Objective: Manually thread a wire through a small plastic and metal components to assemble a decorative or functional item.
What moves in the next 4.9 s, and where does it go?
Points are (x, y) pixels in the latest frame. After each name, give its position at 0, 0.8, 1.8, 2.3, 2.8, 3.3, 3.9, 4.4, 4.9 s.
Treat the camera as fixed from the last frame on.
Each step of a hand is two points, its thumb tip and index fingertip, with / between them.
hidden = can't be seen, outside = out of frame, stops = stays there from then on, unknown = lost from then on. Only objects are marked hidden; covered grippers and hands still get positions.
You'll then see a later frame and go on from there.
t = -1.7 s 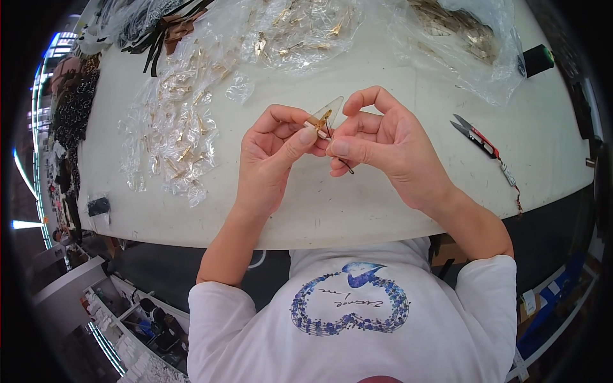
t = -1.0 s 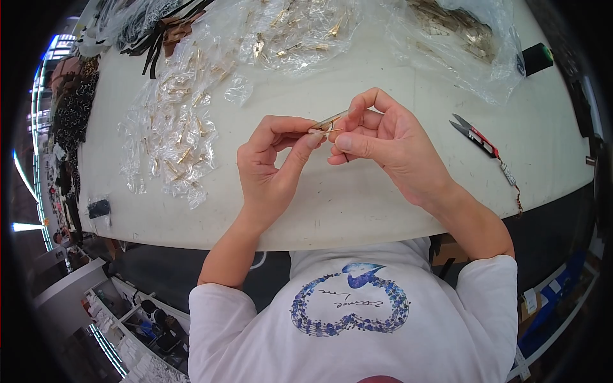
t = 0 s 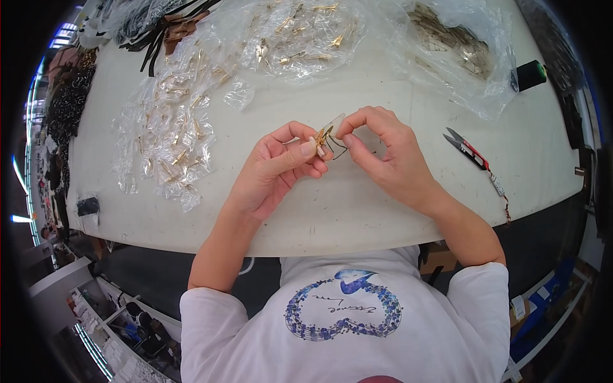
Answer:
gold ornament with clear plastic backing: (325, 134) (328, 137) (333, 150) (335, 150) (335, 152) (335, 155) (337, 158) (337, 154) (320, 127)
needle with dark thread: (338, 146) (385, 99) (341, 141) (340, 142) (340, 145) (341, 147) (343, 152) (346, 152) (357, 118)
left hand: (309, 143)/(315, 141) (314, 145)/(314, 138) (321, 156)/(318, 144) (321, 157)/(321, 146) (322, 159)/(322, 148) (323, 161)/(323, 150) (323, 162)/(323, 151) (325, 157)/(324, 147) (311, 135)/(309, 129)
right hand: (350, 142)/(342, 132) (442, 69)/(433, 67) (357, 141)/(347, 137) (359, 142)/(349, 137) (360, 144)/(349, 140) (361, 145)/(351, 143) (361, 147)/(349, 146) (353, 159)/(342, 151) (394, 121)/(396, 115)

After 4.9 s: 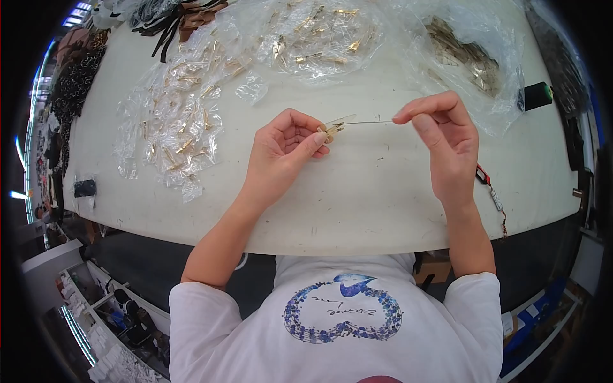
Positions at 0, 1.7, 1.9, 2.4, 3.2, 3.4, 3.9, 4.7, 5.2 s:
gold ornament with clear plastic backing: (331, 128) (340, 138) (340, 139) (341, 139) (345, 144) (344, 151) (345, 154) (331, 126) (340, 131)
needle with dark thread: (372, 123) (346, 156) (346, 157) (347, 158) (352, 148) (353, 165) (354, 168) (395, 115) (371, 126)
left hand: (322, 136)/(320, 130) (325, 146)/(323, 133) (326, 147)/(324, 134) (325, 148)/(323, 135) (332, 151)/(330, 141) (332, 151)/(333, 146) (333, 155)/(336, 153) (315, 132)/(319, 128) (324, 137)/(327, 127)
right hand: (407, 130)/(409, 124) (359, 159)/(366, 141) (358, 158)/(366, 140) (358, 157)/(364, 140) (363, 149)/(367, 120) (372, 144)/(370, 124) (365, 157)/(363, 152) (468, 88)/(453, 89) (400, 115)/(391, 109)

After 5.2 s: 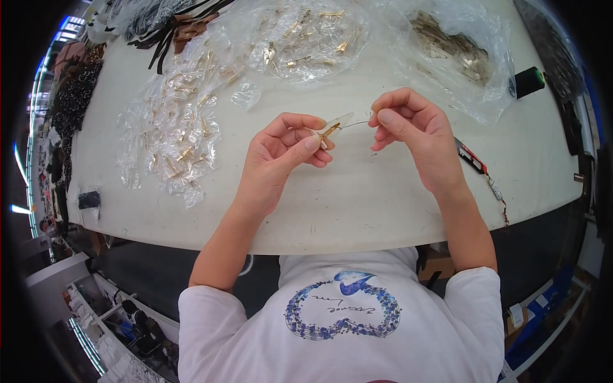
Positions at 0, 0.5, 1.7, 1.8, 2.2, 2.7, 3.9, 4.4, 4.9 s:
gold ornament with clear plastic backing: (329, 130) (342, 160) (322, 124) (320, 123) (311, 117) (327, 125) (332, 134) stops
needle with dark thread: (359, 123) (350, 148) (331, 151) (329, 151) (328, 145) (333, 148) (338, 150) (334, 153) (339, 155)
left hand: (314, 137)/(317, 126) (331, 150)/(340, 145) (318, 132)/(316, 127) (316, 131)/(315, 126) (311, 125)/(309, 122) (321, 139)/(323, 127) (326, 144)/(327, 139) (327, 142)/(325, 137) (323, 142)/(321, 136)
right hand: (387, 110)/(378, 104) (359, 145)/(354, 139) (357, 170)/(350, 172) (352, 167)/(346, 170) (348, 149)/(339, 151) (342, 149)/(336, 139) (342, 150)/(347, 136) (338, 152)/(338, 146) (344, 149)/(347, 147)

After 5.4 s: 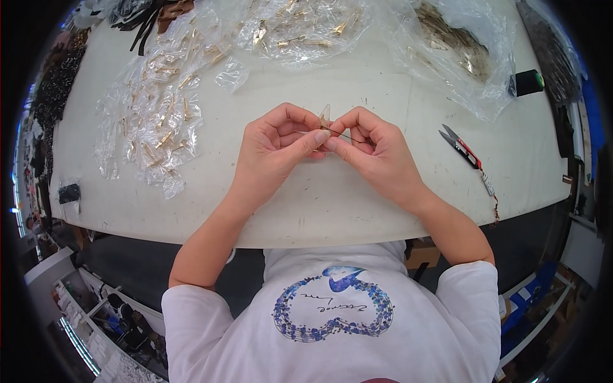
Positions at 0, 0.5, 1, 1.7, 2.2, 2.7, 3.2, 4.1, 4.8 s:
gold ornament with clear plastic backing: (325, 120) (322, 124) (324, 121) (323, 116) (311, 106) (324, 119) (321, 119) (330, 131) (329, 136)
needle with dark thread: (345, 136) (335, 127) (339, 128) (328, 137) (337, 116) (326, 132) (323, 132) (337, 156) (335, 152)
left hand: (322, 132)/(320, 126) (318, 135)/(317, 130) (320, 133)/(319, 130) (318, 128)/(319, 123) (307, 113)/(310, 113) (317, 124)/(317, 122) (315, 125)/(315, 124) (324, 138)/(321, 140) (331, 142)/(326, 145)
right hand: (334, 141)/(337, 139) (351, 119)/(338, 124) (350, 126)/(337, 127) (341, 146)/(326, 143) (349, 130)/(345, 131) (328, 141)/(329, 144) (327, 138)/(327, 137) (351, 121)/(347, 111) (342, 128)/(340, 125)

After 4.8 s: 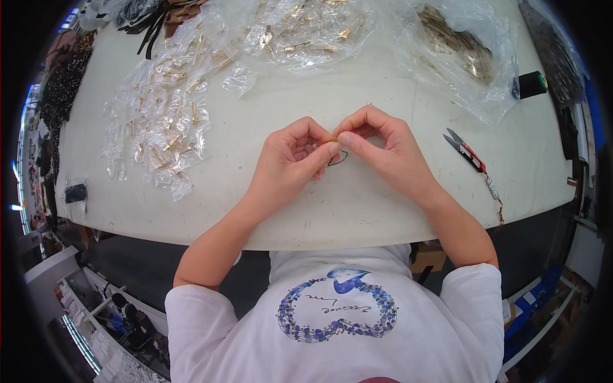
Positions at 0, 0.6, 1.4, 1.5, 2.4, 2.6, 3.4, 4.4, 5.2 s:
gold ornament with clear plastic backing: (334, 140) (344, 162) (338, 162) (338, 159) (332, 136) (331, 136) (331, 134) (336, 117) (335, 115)
needle with dark thread: (340, 156) (360, 150) (373, 157) (363, 157) (354, 123) (352, 120) (349, 127) (368, 123) (347, 103)
red and black thread snips: (466, 151) (466, 151) (466, 151) (466, 151) (466, 151) (466, 151) (466, 151) (452, 132) (352, 123)
left hand: (336, 146)/(332, 148) (346, 163)/(337, 165) (341, 169)/(329, 170) (340, 165)/(330, 167) (331, 140)/(328, 138) (332, 139)/(327, 136) (334, 137)/(328, 139) (329, 121)/(336, 113) (328, 125)/(335, 110)
right hand: (347, 132)/(345, 129) (386, 101)/(377, 108) (418, 79)/(409, 68) (376, 116)/(358, 106) (365, 122)/(358, 134) (362, 119)/(356, 130) (368, 121)/(363, 131) (454, 130)/(450, 120) (350, 132)/(353, 142)

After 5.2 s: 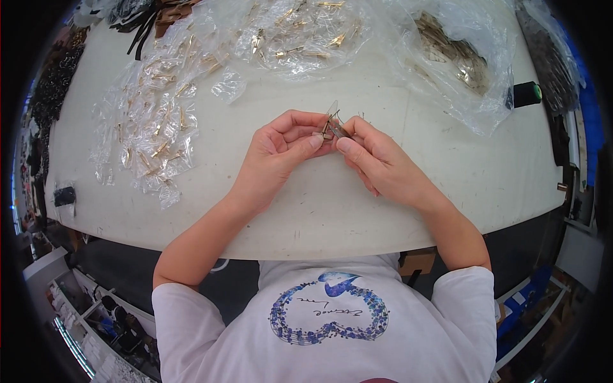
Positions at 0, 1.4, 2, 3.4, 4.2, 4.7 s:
gold ornament with clear plastic backing: (328, 125) (326, 134) (339, 124) (342, 132) (340, 130) (318, 142)
needle with dark thread: (341, 115) (329, 109) stops
red and black thread snips: (345, 135) (446, 165) stops
small clear plastic bag: (229, 86) (229, 86) (229, 86) (267, 106) (313, 135) (314, 150)
left hand: (320, 136)/(328, 120) (316, 138)/(309, 132) (315, 139)/(308, 121) (274, 116)/(273, 109) (296, 141)/(303, 130) (310, 125)/(326, 126)
right hand: (343, 144)/(345, 153) (338, 153)/(346, 143) (356, 130)/(362, 133) (362, 135)/(363, 123) (362, 135)/(368, 126) (340, 151)/(342, 137)

